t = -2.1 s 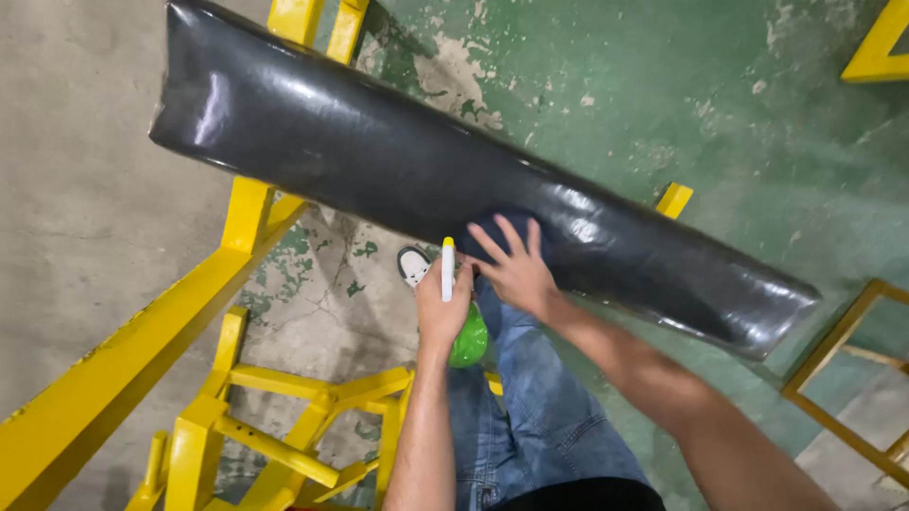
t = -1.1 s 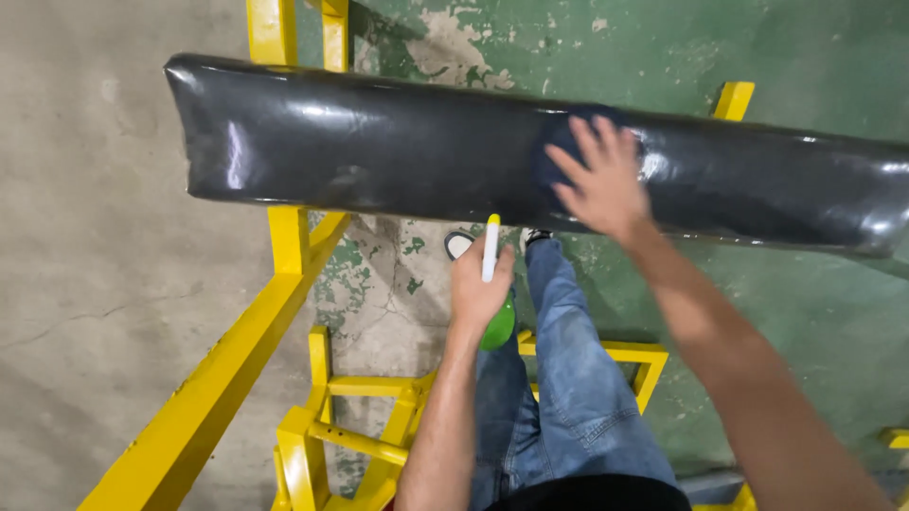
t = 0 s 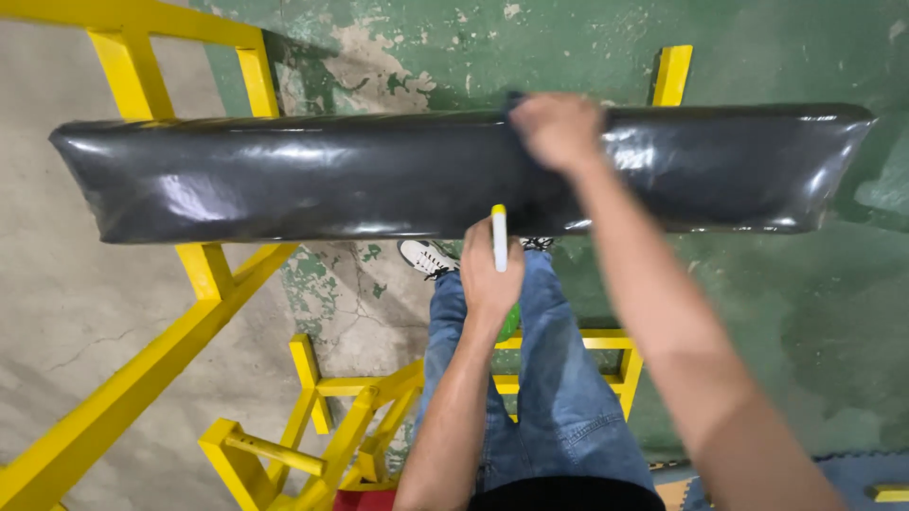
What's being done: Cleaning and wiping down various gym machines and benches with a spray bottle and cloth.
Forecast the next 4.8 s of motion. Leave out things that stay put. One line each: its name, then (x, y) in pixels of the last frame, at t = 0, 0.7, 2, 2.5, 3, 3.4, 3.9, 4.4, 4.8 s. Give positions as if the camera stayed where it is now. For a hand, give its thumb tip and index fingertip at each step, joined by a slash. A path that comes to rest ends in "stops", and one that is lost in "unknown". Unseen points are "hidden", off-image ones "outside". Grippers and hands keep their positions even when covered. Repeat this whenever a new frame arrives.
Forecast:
green spray bottle with white and yellow nozzle: (503, 271) (549, 254) (567, 286) (639, 290) (763, 278) (771, 253) (737, 239) (727, 198) (796, 191)
dark blue cloth: (537, 121) (565, 163) (623, 199) (636, 193) (825, 181) (839, 160) (770, 119) (768, 163) (908, 122)
left hand: (509, 240)/(494, 219) (559, 229)/(553, 206) (585, 259)/(584, 230) (663, 265)/(664, 235) (786, 253)/(787, 221) (787, 233)/(786, 206) (755, 220)/(756, 192) (752, 179)/(749, 150) (843, 166)/(839, 124)
right hand: (520, 121)/(528, 123) (552, 184)/(545, 150) (601, 242)/(600, 202) (611, 216)/(629, 179) (801, 186)/(846, 173) (807, 161)/(845, 124) (750, 151)/(759, 110) (732, 177)/(778, 141) (893, 150)/outside

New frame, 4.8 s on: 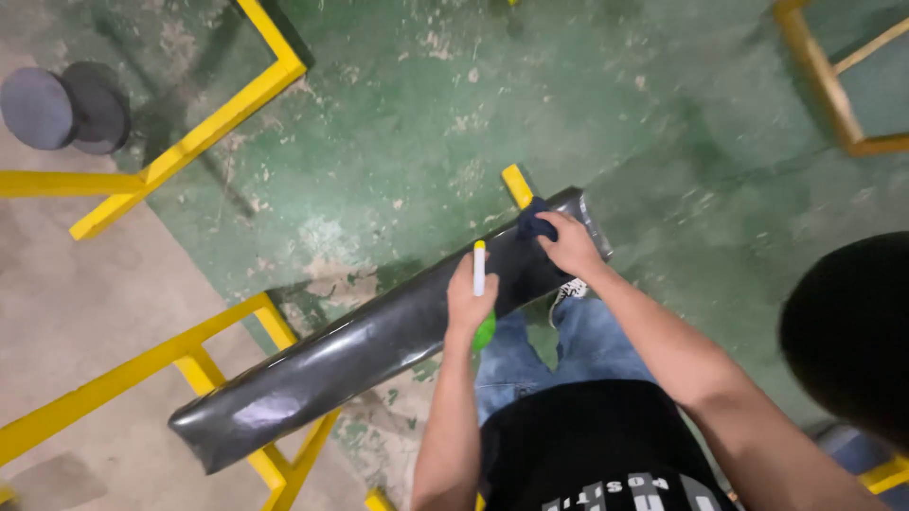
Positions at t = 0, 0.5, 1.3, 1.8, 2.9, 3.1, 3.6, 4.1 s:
green spray bottle with white and yellow nozzle: (480, 294) (504, 290) (550, 264) (624, 115) outside outside outside outside
dark blue cloth: (535, 223) (558, 201) (563, 160) outside outside outside outside outside
left hand: (489, 275)/(482, 256) (501, 262)/(487, 253) (544, 218)/(530, 223) (621, 83)/(595, 81) outside outside outside outside
right hand: (539, 238)/(538, 213) (559, 207)/(551, 184) (560, 167)/(546, 145) outside outside outside outside outside

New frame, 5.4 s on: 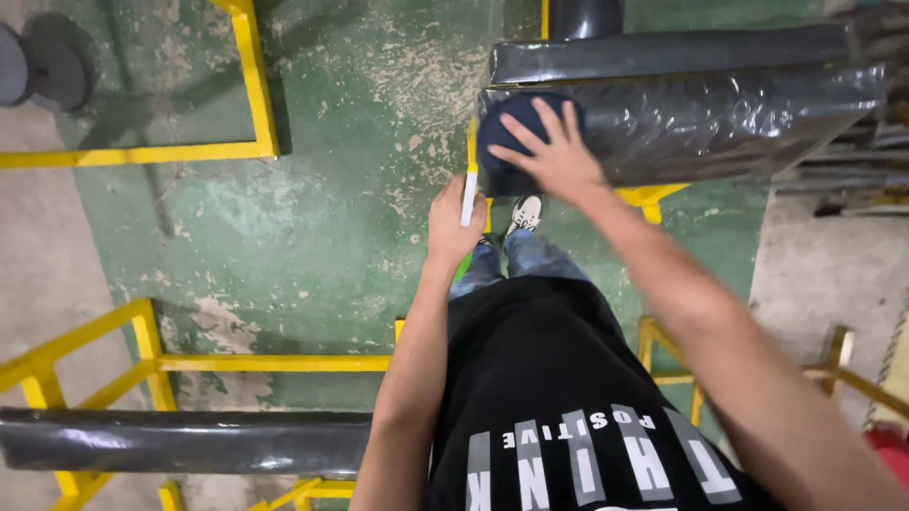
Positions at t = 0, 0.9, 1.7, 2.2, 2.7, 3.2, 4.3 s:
green spray bottle with white and yellow nozzle: (466, 223) (489, 233) (562, 266) (562, 284) (533, 279) (500, 278) (494, 276)
dark blue cloth: (525, 132) (522, 140) (568, 164) (517, 185) (489, 176) (492, 177) (484, 210)
left hand: (477, 196)/(471, 191) (492, 209)/(476, 192) (555, 245)/(533, 236) (557, 266)/(534, 256) (531, 260)/(508, 252) (494, 262)/(480, 253) (491, 262)/(477, 256)
right hand: (536, 163)/(494, 138) (539, 165)/(497, 168) (592, 187)/(563, 189) (527, 212)/(504, 207) (493, 203)/(474, 193) (494, 194)/(482, 180) (491, 223)/(471, 215)

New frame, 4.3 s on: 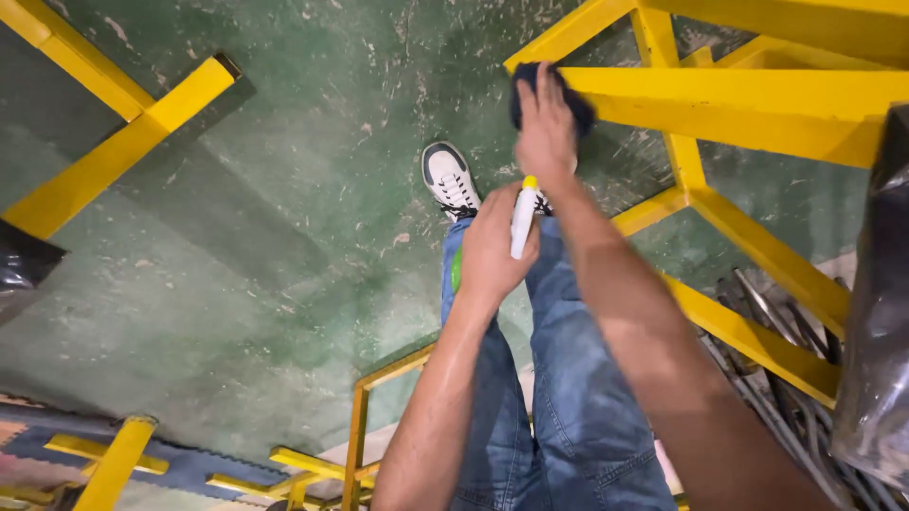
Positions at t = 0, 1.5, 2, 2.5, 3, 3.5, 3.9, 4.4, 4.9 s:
green spray bottle with white and yellow nozzle: (508, 244) (490, 203) (583, 264) (615, 294) (592, 264) (592, 330) outside outside outside
dark blue cloth: (548, 99) (528, 92) (682, 110) (682, 178) (572, 124) (612, 156) (756, 373) outside outside
left hand: (531, 220)/(521, 182) (495, 178)/(479, 155) (600, 238)/(588, 198) (643, 271)/(637, 229) (617, 239)/(611, 202) (634, 299)/(626, 256) outside outside outside
right hand: (530, 125)/(525, 80) (530, 93)/(532, 85) (651, 153)/(639, 109) (698, 181)/(717, 158) (592, 126)/(590, 99) (633, 166)/(650, 143) (776, 390)/(838, 320) outside outside

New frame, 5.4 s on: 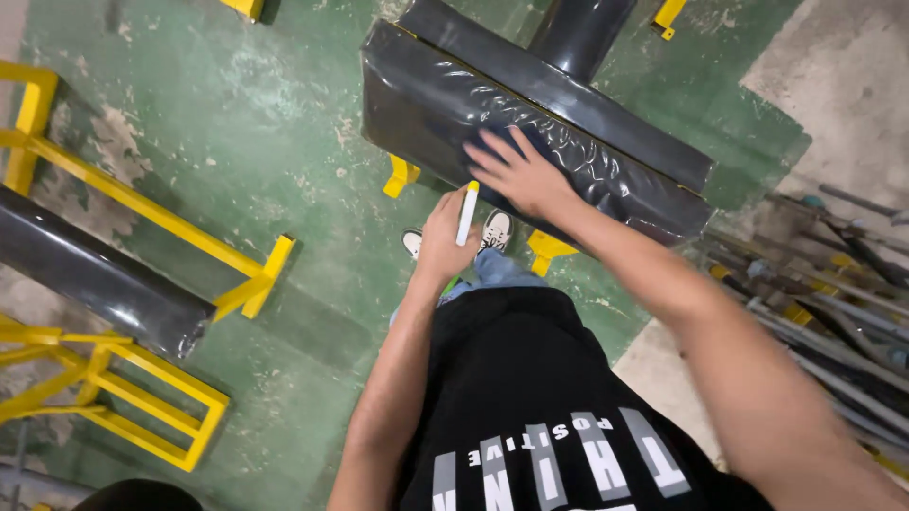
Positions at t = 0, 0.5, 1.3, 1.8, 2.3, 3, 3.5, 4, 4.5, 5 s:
green spray bottle with white and yellow nozzle: (460, 240) (442, 247) (418, 282) (404, 315) (440, 317) (551, 314) (579, 319) (560, 356) (557, 381) (576, 342)
dark blue cloth: (497, 159) (476, 131) (473, 191) (476, 188) (556, 205) (573, 167) (662, 224) (634, 256) (592, 224) (589, 210)
left hand: (471, 226)/(467, 184) (449, 233)/(440, 195) (427, 268)/(422, 230) (414, 307)/(415, 268) (453, 308)/(459, 275) (566, 299)/(562, 278) (594, 304)/(588, 279) (575, 342)/(569, 318) (567, 362)/(558, 343) (574, 318)/(562, 309)
right hand: (508, 188)/(474, 168) (465, 160)/(442, 135) (492, 222)/(475, 208) (487, 211)/(457, 188) (557, 219)/(521, 190) (570, 186)/(570, 148) (667, 255)/(658, 224) (648, 279)/(608, 266) (585, 245)/(563, 227) (589, 239)/(566, 222)

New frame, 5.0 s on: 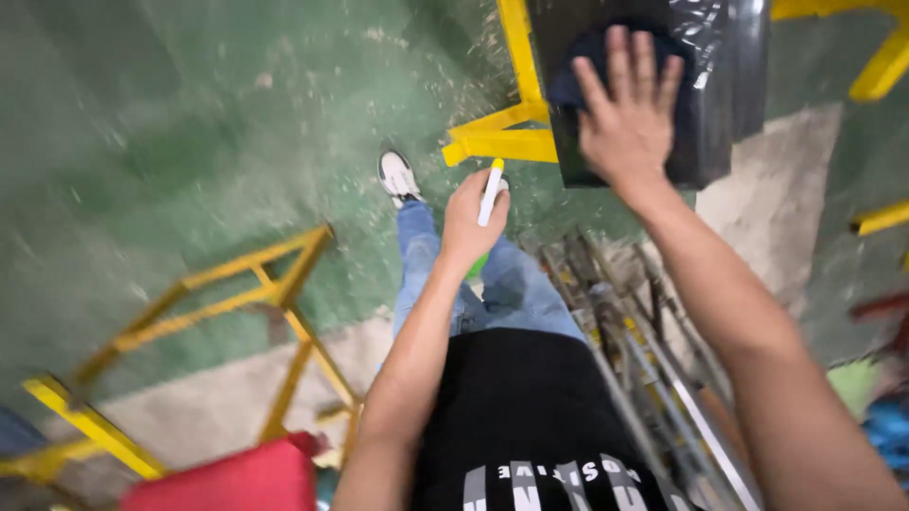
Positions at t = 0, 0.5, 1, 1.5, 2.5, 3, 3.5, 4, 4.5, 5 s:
green spray bottle with white and yellow nozzle: (481, 221) (481, 233) (445, 206) (433, 200) (425, 182) (421, 181) (460, 186) (494, 207) (511, 201) (581, 281)
dark blue cloth: (625, 74) (532, 138) (494, 143) (524, 141) (473, 151) (467, 150) (537, 136) (518, 203) (511, 168) (635, 216)
left hand: (503, 192)/(496, 174) (491, 201)/(483, 197) (454, 184)/(446, 178) (442, 182)/(435, 174) (433, 166)/(425, 157) (427, 166)/(418, 159) (471, 171)/(462, 155) (511, 195)/(502, 179) (522, 192)/(517, 179) (612, 268)/(609, 248)
right hand: (586, 117)/(590, 68) (529, 162)/(528, 135) (479, 146)/(479, 128) (507, 147)/(510, 130) (462, 160)/(466, 153) (459, 149)/(463, 150) (522, 155)/(516, 136) (526, 197)/(530, 187) (556, 157)/(542, 143) (663, 221)/(652, 201)

